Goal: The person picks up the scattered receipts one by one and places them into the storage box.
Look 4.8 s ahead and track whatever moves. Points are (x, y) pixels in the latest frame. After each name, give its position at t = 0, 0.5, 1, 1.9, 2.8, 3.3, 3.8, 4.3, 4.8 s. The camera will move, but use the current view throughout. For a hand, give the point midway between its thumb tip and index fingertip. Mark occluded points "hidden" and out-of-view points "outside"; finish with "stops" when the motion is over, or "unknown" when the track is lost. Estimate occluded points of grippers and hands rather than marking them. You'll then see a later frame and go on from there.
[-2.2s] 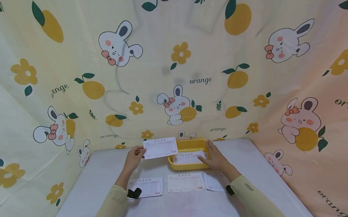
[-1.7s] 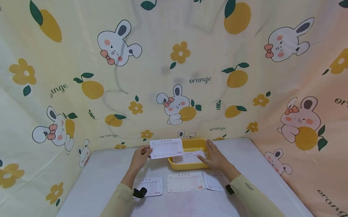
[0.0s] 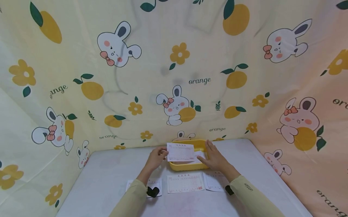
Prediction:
white paper receipt: (181, 153) (183, 154) (184, 154) (184, 155) (186, 157) stops
left hand: (171, 150) (175, 151) (175, 152) (174, 152) (164, 158) (157, 162) (149, 166) (142, 169) (135, 175)

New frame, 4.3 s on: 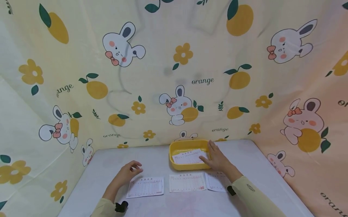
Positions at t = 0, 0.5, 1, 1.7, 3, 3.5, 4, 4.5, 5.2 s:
white paper receipt: (146, 187) (146, 187) (144, 188) (147, 188) (148, 183) (147, 180) (147, 180) (146, 178) (147, 172)
left hand: (145, 168) (138, 174) (137, 180) (138, 181) (138, 181) (136, 178) (135, 174) (134, 170) (132, 166)

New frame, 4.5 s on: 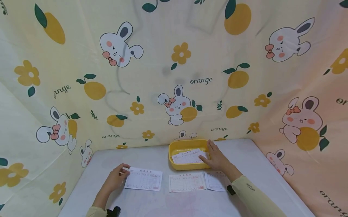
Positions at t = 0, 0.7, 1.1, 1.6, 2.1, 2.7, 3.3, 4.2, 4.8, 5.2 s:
white paper receipt: (144, 179) (144, 173) (143, 167) (146, 161) (150, 157) (156, 155) (164, 153) (173, 152) (178, 154) (180, 155)
left hand: (133, 170) (131, 167) (131, 163) (133, 158) (135, 155) (143, 153) (150, 151) (162, 148) (168, 148) (170, 149)

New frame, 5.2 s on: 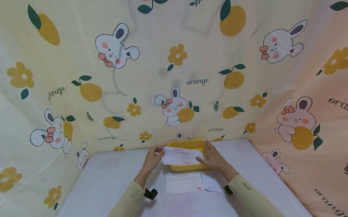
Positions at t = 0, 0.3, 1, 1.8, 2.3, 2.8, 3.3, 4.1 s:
white paper receipt: (177, 156) (178, 156) (183, 155) (186, 156) stops
left hand: (168, 150) (168, 150) (174, 149) (176, 150) (173, 151) (167, 156) (165, 162) (169, 178)

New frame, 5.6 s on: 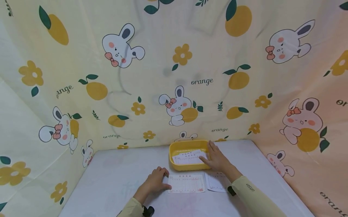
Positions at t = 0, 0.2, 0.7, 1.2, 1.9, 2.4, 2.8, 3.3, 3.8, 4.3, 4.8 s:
cream receipt with red print: (186, 183) (186, 183) (183, 181) (180, 180) (175, 177) (170, 172) (169, 165) (169, 158) (172, 154) (175, 153) (180, 153)
left hand: (173, 182) (173, 182) (170, 181) (167, 178) (163, 175) (157, 172) (156, 168) (158, 162) (161, 158) (165, 156) (169, 155)

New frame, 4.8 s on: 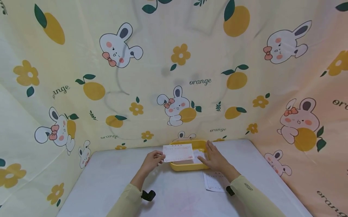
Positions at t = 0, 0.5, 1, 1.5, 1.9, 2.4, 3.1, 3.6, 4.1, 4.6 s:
cream receipt with red print: (178, 153) (181, 153) (185, 155) (186, 156) stops
left hand: (168, 155) (172, 154) (176, 155) (177, 155) (177, 155) (177, 152) (181, 153) stops

